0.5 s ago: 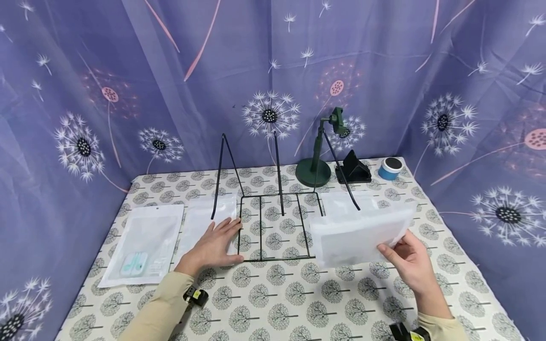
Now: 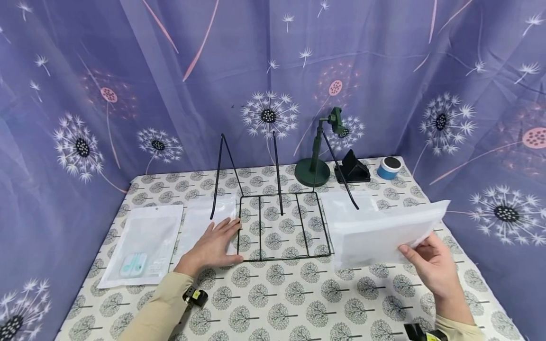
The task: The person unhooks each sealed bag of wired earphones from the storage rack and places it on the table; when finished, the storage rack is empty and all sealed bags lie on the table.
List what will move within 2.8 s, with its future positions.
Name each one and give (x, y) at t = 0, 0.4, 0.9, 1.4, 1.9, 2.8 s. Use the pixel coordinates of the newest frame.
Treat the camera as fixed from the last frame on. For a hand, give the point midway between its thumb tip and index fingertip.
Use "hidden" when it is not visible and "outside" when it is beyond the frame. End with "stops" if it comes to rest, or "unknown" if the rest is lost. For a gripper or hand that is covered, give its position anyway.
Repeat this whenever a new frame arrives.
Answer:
white sealed bag of wired earphones: (386, 236) (420, 229) (444, 221) (438, 223) (427, 224) (411, 225)
right hand: (405, 243) (437, 238) (460, 228) (458, 227) unknown

